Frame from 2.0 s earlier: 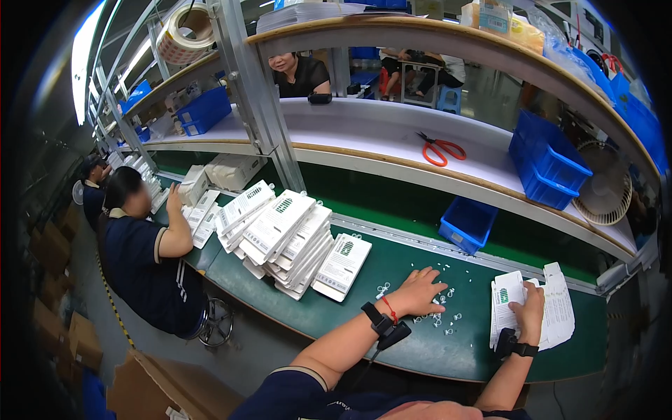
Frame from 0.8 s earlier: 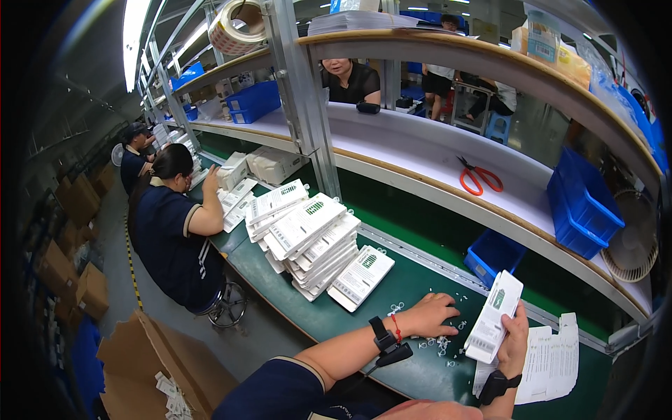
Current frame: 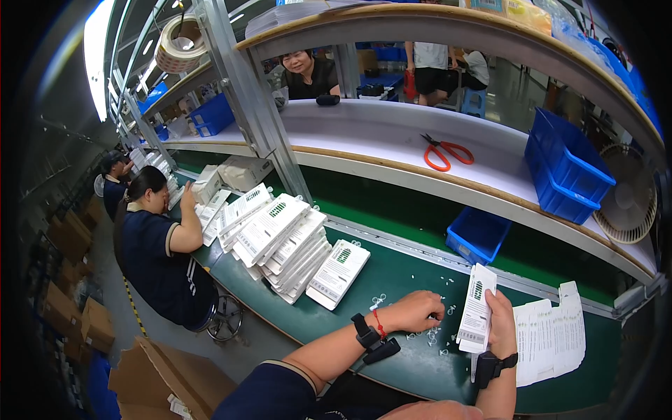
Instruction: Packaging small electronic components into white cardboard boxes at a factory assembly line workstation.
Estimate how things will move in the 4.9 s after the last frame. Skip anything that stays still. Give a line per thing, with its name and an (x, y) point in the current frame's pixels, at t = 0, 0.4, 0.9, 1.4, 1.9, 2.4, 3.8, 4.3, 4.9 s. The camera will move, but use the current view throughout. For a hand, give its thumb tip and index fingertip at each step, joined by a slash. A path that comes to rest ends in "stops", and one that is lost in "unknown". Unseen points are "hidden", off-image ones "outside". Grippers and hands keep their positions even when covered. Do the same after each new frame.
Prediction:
flat white cardboard box with green logo: (477, 309) (478, 309) (482, 307) (484, 304) (477, 310) (460, 321) (449, 329) (448, 330) (456, 331)
small clear plastic hang tab: hidden hidden hidden (441, 301) (440, 288) (451, 302) (450, 312) (449, 313) (460, 311)
left hand: (436, 325)/(437, 320) (438, 322)/(440, 316) (437, 324)/(439, 319) (442, 306)/(441, 302) (439, 292)/(444, 282) (442, 303)/(448, 297) (446, 316)/(452, 309) (445, 316)/(452, 310) (455, 314)/(457, 309)
right hand: (489, 290)/(479, 289) (489, 290)/(479, 289) (495, 290)/(486, 286) (496, 289)/(488, 284) (484, 303)/(488, 285) (463, 311)/(462, 305) (452, 315)/(452, 316) (453, 315)/(452, 317) (461, 315)/(462, 318)

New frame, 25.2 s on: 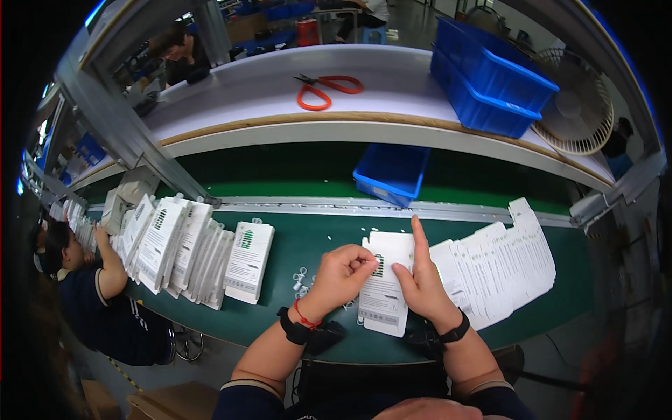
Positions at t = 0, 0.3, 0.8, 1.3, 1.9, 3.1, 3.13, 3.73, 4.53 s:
flat white cardboard box with green logo: (386, 282) (390, 281) (386, 297) (383, 299) (386, 303) (393, 308) (392, 308) (370, 265) (373, 277)
left hand: (375, 264)/(373, 263) (376, 263)/(374, 263) (374, 263)/(372, 264) (373, 259)/(371, 260) (379, 260)/(379, 262) (400, 289)/(398, 244) (401, 289)/(398, 244) (359, 237)/(343, 214) (337, 285)/(390, 235)
right hand: (398, 265)/(417, 218) (397, 263)/(395, 243) (388, 280)/(379, 270) (384, 285)/(375, 266) (394, 272)/(383, 265) (404, 266)/(423, 259) (404, 266)/(422, 259) (395, 268)/(386, 268) (390, 287)/(380, 280)

